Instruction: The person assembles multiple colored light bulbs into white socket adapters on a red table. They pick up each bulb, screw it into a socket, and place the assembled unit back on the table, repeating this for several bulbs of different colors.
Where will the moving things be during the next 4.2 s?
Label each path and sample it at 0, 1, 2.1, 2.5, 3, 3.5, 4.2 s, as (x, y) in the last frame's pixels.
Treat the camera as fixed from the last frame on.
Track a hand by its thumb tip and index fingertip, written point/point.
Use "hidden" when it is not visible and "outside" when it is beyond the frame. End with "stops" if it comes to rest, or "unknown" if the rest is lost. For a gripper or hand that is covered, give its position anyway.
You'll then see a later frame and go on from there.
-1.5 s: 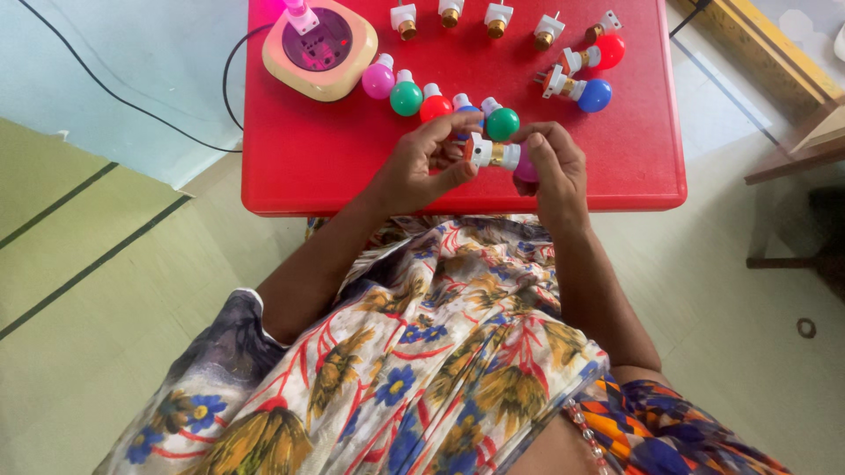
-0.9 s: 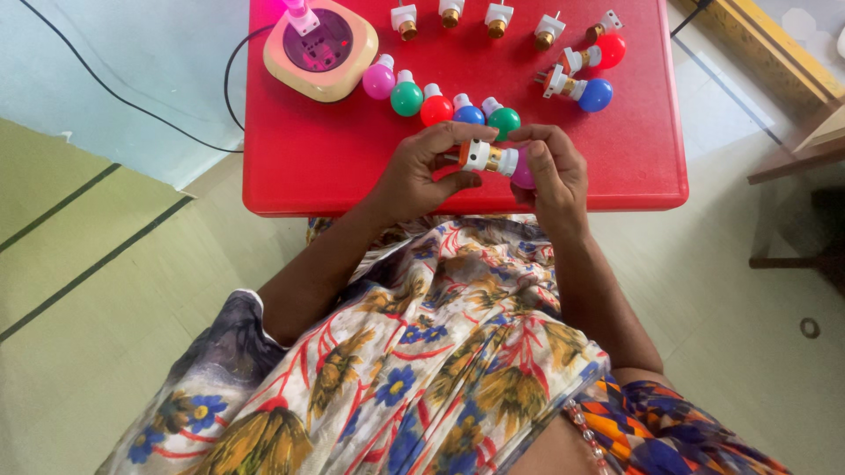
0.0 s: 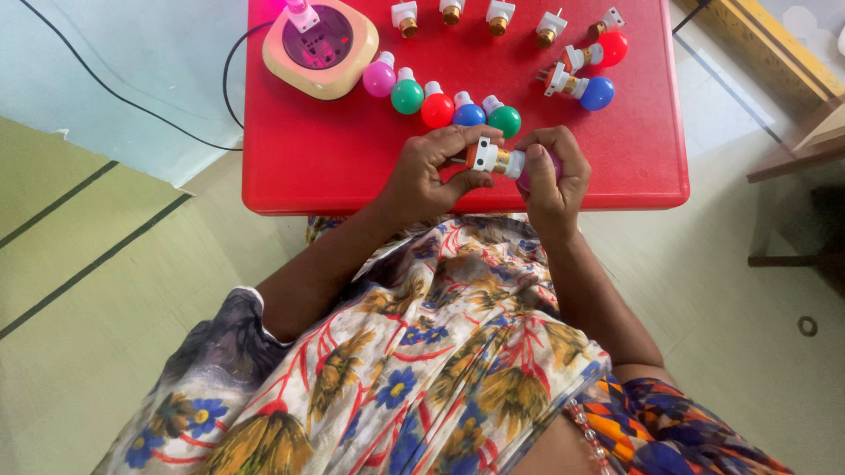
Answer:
left hand: (493, 184)/(499, 133) (487, 183)/(494, 132) (472, 180)/(480, 137) (473, 179)/(487, 136) (478, 186)/(487, 138) (484, 190)/(491, 143) (486, 187)/(494, 142)
right hand: (538, 144)/(526, 151) (536, 144)/(524, 149) (532, 138)/(507, 142) (532, 140)/(517, 154) (532, 142)/(518, 152) (533, 166)/(530, 156) (523, 169)/(527, 158)

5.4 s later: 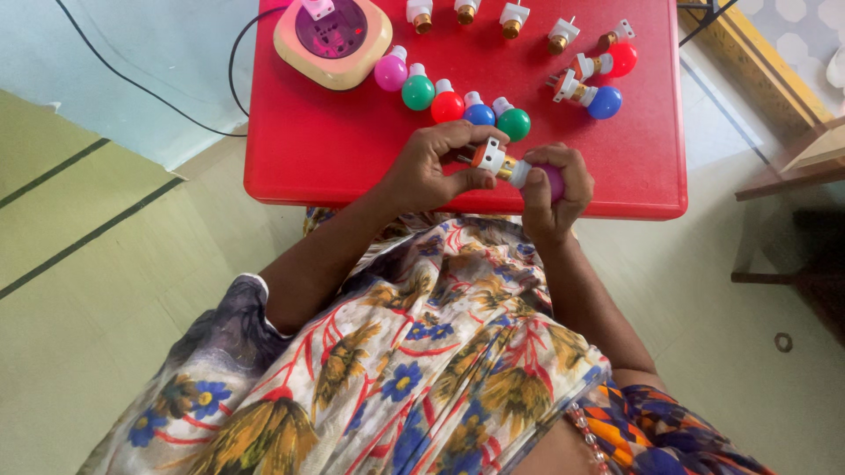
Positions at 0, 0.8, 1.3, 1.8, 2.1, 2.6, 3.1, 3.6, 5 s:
pink light bulb: (544, 181) (541, 185) (601, 146) (555, 131) (545, 124) stops
white socket adapter: (492, 158) (490, 159) (463, 133) (472, 158) (469, 161) (470, 161) (483, 171) (615, 141) (609, 147)
blue bulb with socket adapter: (589, 96) (589, 96) (589, 96) (589, 96) (589, 96) (589, 96) (589, 96) (589, 96) (457, 12)
left hand: (493, 186)/(504, 140) (490, 177)/(500, 144) (466, 152)/(470, 117) (473, 174)/(476, 146) (472, 176)/(475, 149) (472, 181)/(475, 150) (475, 192)/(484, 156) (476, 192)/(481, 159) (437, 137)/(433, 125)
right hand: (537, 167)/(537, 157) (530, 172)/(536, 160) (624, 129)/(611, 128) (547, 142)/(562, 111) (536, 144)/(554, 106) (548, 146)/(570, 106) (473, 185)/(486, 146) (591, 149)/(620, 133) (457, 29)/outside

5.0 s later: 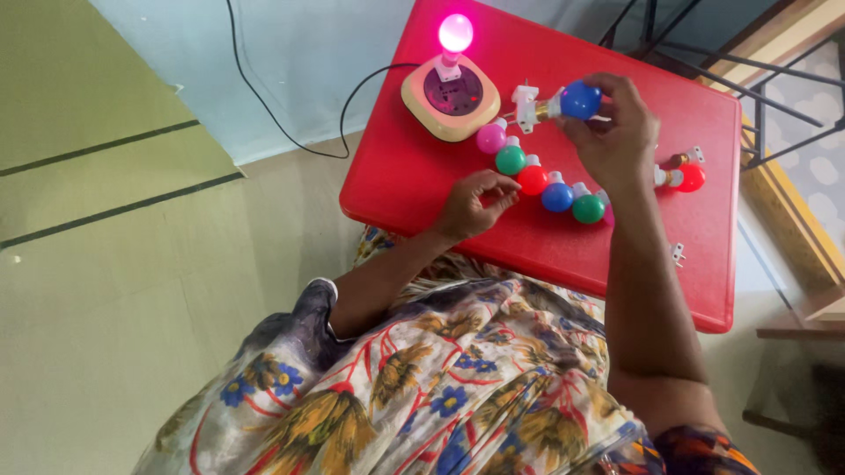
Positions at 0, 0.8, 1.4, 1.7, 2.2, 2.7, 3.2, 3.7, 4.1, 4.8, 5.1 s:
blue bulb with socket adapter: (561, 104) (471, 82) (469, 87) (471, 78) stops
pink light bulb: (456, 34) (456, 34) (456, 34) (456, 34) (456, 34) (454, 24) (449, 26) outside outside (712, 182) (624, 223)
white socket adapter: (449, 70) (449, 70) (449, 70) (449, 70) (449, 70) (450, 63) (447, 64) (453, 27) (465, 15) (654, 168) (575, 214)
left hand: (515, 200)/(515, 189) (464, 164)/(452, 122) (465, 167)/(452, 120) (464, 167)/(453, 121) (465, 160)/(439, 111) (470, 134)/(418, 54) (470, 129)/(424, 52) (468, 132)/(420, 57) (471, 134)/(420, 57) (527, 185)/(526, 155) (576, 245)/(586, 193)
right hand: (562, 118)/(589, 83) (473, 89)/(471, 61) (484, 88)/(461, 64) (527, 76)/(527, 23) (497, 36)/(503, 4) (439, 46)/(456, 6) (442, 47)/(453, 17) (456, 2)/outside outside (712, 171)/(710, 157) (626, 220)/(626, 201)

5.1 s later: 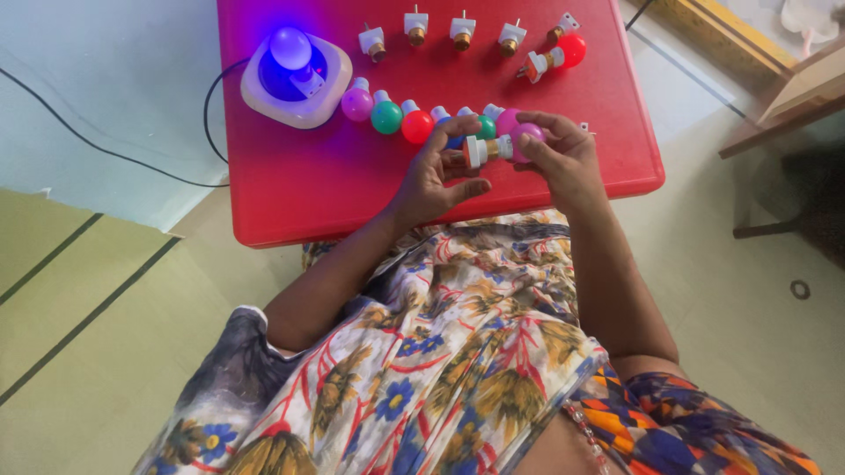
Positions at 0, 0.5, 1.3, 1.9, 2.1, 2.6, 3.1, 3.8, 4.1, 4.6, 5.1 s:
pink light bulb: (506, 120) (506, 120) (506, 120) (506, 120) (506, 120) (506, 120) (506, 120) (506, 120) (506, 120) (506, 120) (526, 123)
pink light bulb: (523, 142) (523, 152) (518, 153) (606, 91) (581, 96) (532, 103) (526, 103) (445, 121) (447, 123) (466, 147) (427, 134)
white socket adapter: (479, 150) (476, 153) (472, 152) (438, 138) (443, 149) (449, 174) (423, 158) (431, 174) (435, 181) (441, 192) (411, 159)
left hand: (485, 184)/(475, 126) (481, 172)/(478, 131) (477, 166)/(479, 131) (441, 147)/(439, 122) (445, 158)/(445, 137) (454, 183)/(455, 159) (424, 159)/(426, 148) (440, 150)/(430, 108) (435, 152)/(427, 102) (470, 172)/(451, 125) (436, 143)/(426, 113)
right hand: (527, 137)/(523, 116) (528, 150)/(523, 123) (516, 165)/(515, 127) (602, 103)/(618, 67) (585, 101)/(593, 69) (534, 109)/(545, 79) (524, 119)/(539, 84) (447, 143)/(456, 106) (449, 144)/(457, 108) (463, 171)/(469, 132) (455, 169)/(472, 113)

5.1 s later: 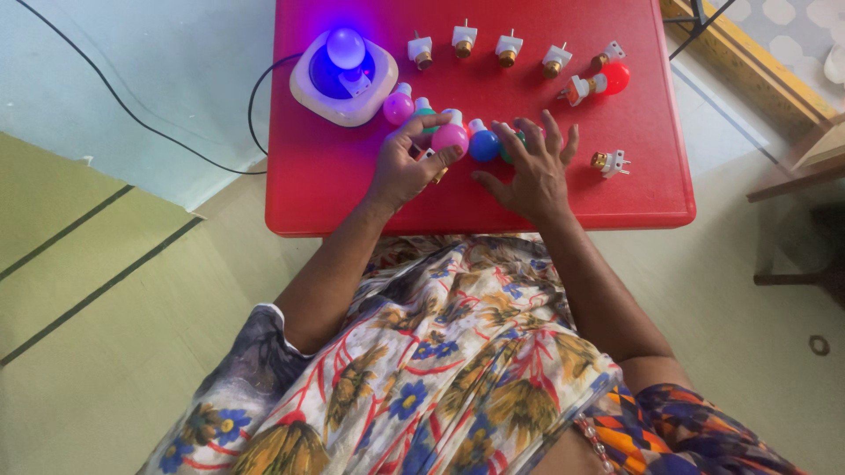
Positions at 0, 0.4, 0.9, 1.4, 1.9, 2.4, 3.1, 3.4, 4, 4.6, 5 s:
pink light bulb: (555, 139) (562, 139) (579, 142) (576, 142) (580, 146) (581, 149) (572, 145) stops
pink light bulb: (450, 140) (454, 144) (484, 156) (483, 143) (482, 143) (481, 147) (483, 140) stops
white socket adapter: (433, 164) (431, 160) hidden hidden hidden hidden (472, 206) (492, 191) (632, 112) (624, 117) (626, 123)
blue light bulb: (483, 144) (490, 139) (508, 135) (507, 137) (507, 151) (506, 153) (512, 148) stops
green light bulb: (512, 145) (514, 147) (519, 150) (523, 153) (528, 156) (529, 156) (543, 149) stops
left hand: (459, 150)/(451, 120) (464, 159)/(459, 122) (492, 179)/(491, 140) (491, 164)/(480, 132) (493, 163)/(484, 127) (493, 171)/(484, 121) (494, 200)/(486, 202) (488, 179)/(499, 168) (501, 182)/(506, 167) (500, 189)/(505, 172) (500, 189)/(504, 173)
right hand: (474, 176)/(496, 123) (483, 165)/(501, 126) (499, 159)/(523, 122) (499, 162)/(519, 123) (504, 176)/(521, 136) (503, 178)/(525, 128) (610, 149)/(630, 119) (540, 172)/(541, 152) (612, 128)/(627, 91) (610, 133)/(619, 97) (618, 107)/(627, 114)

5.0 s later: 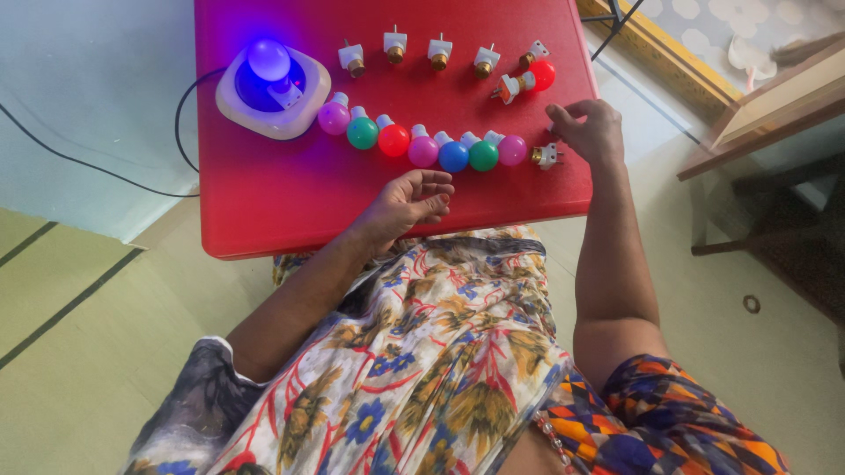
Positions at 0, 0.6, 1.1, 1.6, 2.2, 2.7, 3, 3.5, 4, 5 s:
white socket adapter: (547, 156) (547, 156) (547, 156) (547, 156) (547, 156) (547, 156) (547, 156) (547, 156) (547, 156) (572, 115)
white socket adapter: (560, 127) (561, 115) (567, 116) (565, 118) (557, 119) (559, 115) (548, 121) (538, 133) stops
right hand: (551, 112)/(560, 118) (550, 121)/(575, 112) (546, 125)/(580, 104) (556, 134)/(575, 105) (552, 135)/(562, 98) (553, 135)/(567, 92) (549, 135)/(544, 105) (548, 142)/(540, 114) (555, 139)/(563, 98) (565, 115)/(581, 82)

